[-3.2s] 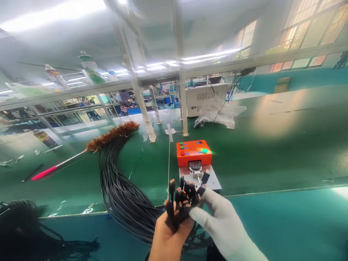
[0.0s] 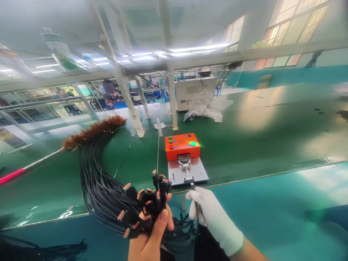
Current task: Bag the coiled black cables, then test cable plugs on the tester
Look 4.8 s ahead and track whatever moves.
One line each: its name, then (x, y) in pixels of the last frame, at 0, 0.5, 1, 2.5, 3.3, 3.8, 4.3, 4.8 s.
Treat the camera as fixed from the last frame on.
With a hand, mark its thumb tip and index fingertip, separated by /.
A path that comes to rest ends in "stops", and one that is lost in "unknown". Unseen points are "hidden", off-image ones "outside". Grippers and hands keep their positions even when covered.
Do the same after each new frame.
bundle of black cables: (108, 196) (108, 198) (108, 200) (112, 208) (109, 201) (112, 205) (108, 212) (110, 208)
black cable with plug: (197, 210) (194, 203) hidden hidden hidden hidden hidden hidden
right hand: (191, 192)/(188, 198) (189, 185)/(185, 191) (198, 197)/(206, 205) (199, 204)/(195, 209) (190, 195)/(189, 188) (187, 236)/(189, 253) (200, 218)/(190, 225) (192, 217)/(188, 223)

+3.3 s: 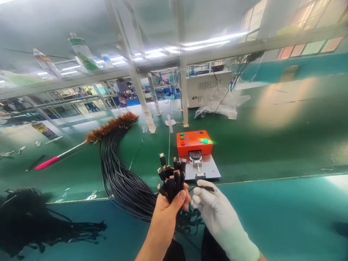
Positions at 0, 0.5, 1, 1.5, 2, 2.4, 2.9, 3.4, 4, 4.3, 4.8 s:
bundle of black cables: (128, 188) (130, 192) (128, 198) (129, 194) (131, 185) (130, 179) (127, 184) (128, 186) (130, 181) (128, 181) (130, 191)
left hand: (185, 192)/(187, 190) (197, 195)/(196, 198) (204, 223)/(209, 215) (207, 212)/(211, 209) (188, 193)/(182, 188) (184, 191)/(181, 195) (184, 194)/(187, 206) (183, 193)/(180, 189) (184, 189)/(184, 196) (181, 192)/(180, 193) (193, 196)/(190, 190)
right hand: (202, 190)/(200, 184) (198, 229)/(199, 245) (212, 213)/(201, 218) (205, 211)/(199, 216) (201, 183)/(198, 194) (201, 178)/(196, 190) (201, 186)/(197, 196) (209, 183)/(205, 191) (201, 182)/(199, 187) (201, 183)/(199, 189) (201, 187)/(193, 180)

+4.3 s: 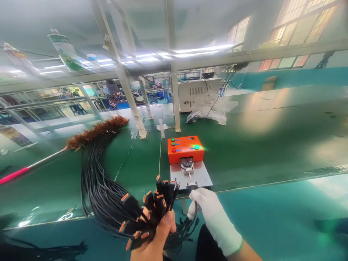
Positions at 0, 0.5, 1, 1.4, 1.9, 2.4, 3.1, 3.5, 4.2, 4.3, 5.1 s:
bundle of black cables: (108, 200) (110, 212) (112, 202) (110, 197) (108, 210) (107, 206) (108, 209) (109, 210) (110, 202) (110, 201) (110, 210)
black cable with plug: hidden (191, 195) (197, 213) (195, 209) (201, 221) hidden hidden hidden hidden hidden hidden
black cable with plug: hidden hidden hidden hidden hidden hidden hidden (184, 197) (197, 212) (196, 211) hidden
left hand: (171, 209)/(170, 209) (183, 212)/(181, 204) (172, 211)/(173, 210) (170, 208)/(172, 217) (171, 208)/(172, 204) (165, 206)/(169, 206) unknown
right hand: (193, 193)/(192, 201) (192, 202)/(184, 193) (191, 194)/(192, 204) (190, 190)/(189, 199) (200, 205)/(205, 217) (198, 193)/(193, 202) (192, 189)/(188, 195) (202, 203)/(202, 188) (192, 191)/(190, 200) (192, 191)/(190, 199) (200, 197)/(196, 198)

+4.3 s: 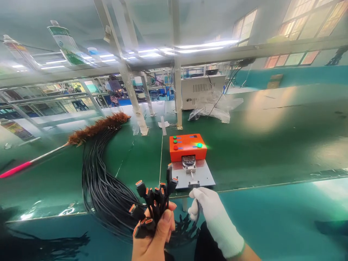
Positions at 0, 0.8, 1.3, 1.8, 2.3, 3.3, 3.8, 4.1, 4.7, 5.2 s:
bundle of black cables: (110, 198) (110, 207) (109, 203) (112, 197) (110, 207) (113, 199) (109, 200) (108, 206) (115, 203) (115, 203)
black cable with plug: hidden (196, 199) (199, 213) (197, 208) hidden hidden hidden hidden hidden hidden
black cable with plug: hidden hidden hidden hidden (196, 189) (197, 210) (196, 211) hidden hidden hidden
left hand: (171, 211)/(172, 207) (182, 212)/(183, 211) (165, 209)/(168, 207) (167, 208)/(168, 206) (178, 210)/(181, 218) (171, 205)/(172, 204) (174, 207)/(175, 210) (180, 208)/(180, 215) (177, 209)/(177, 209) (176, 209)/(176, 210)
right hand: (194, 189)/(191, 198) (202, 196)/(198, 197) (192, 196)/(194, 203) (191, 190)/(192, 197) (203, 197)/(201, 195) (193, 191)/(193, 199) (193, 196)/(194, 203) (199, 198)/(195, 188) (204, 217)/(208, 229) (188, 222)/(196, 232)

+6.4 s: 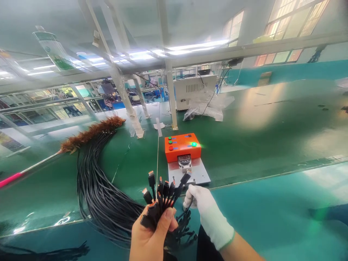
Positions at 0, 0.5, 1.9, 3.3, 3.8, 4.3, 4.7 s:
bundle of black cables: (107, 201) (105, 213) (105, 202) (106, 201) (104, 214) (105, 208) (108, 202)
black cable with plug: hidden hidden hidden hidden (177, 194) (195, 210) (193, 206)
left hand: (170, 209)/(171, 206) (175, 207)/(176, 206) (165, 204)/(167, 199) (163, 206)/(167, 200) (172, 206)/(176, 208) (159, 207)/(162, 202) (163, 206)/(167, 201)
right hand: (189, 184)/(189, 198) (195, 201)/(193, 188) (188, 187)/(186, 196) (189, 184)/(186, 194) (200, 199)/(203, 203) (191, 191)/(189, 202) (190, 186)/(186, 195)

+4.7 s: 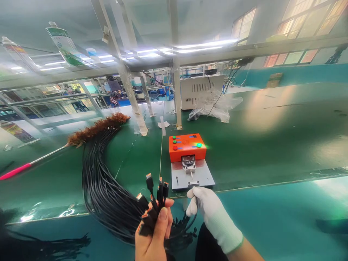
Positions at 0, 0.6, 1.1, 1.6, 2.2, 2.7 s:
bundle of black cables: (111, 199) (109, 207) (108, 204) (112, 200) (109, 206) (110, 207)
black cable with plug: (196, 208) (201, 214) hidden hidden hidden hidden
black cable with plug: hidden hidden hidden hidden (181, 190) (200, 212)
left hand: (167, 206)/(170, 201) (172, 207)/(175, 208) (164, 204)/(166, 202) (168, 206)/(171, 204) (176, 207)/(175, 205) (169, 207)/(169, 204)
right hand: (194, 187)/(189, 196) (198, 201)/(198, 200) (196, 192)/(193, 203) (193, 187)/(191, 195) (195, 199)/(196, 203) (194, 192)/(195, 204)

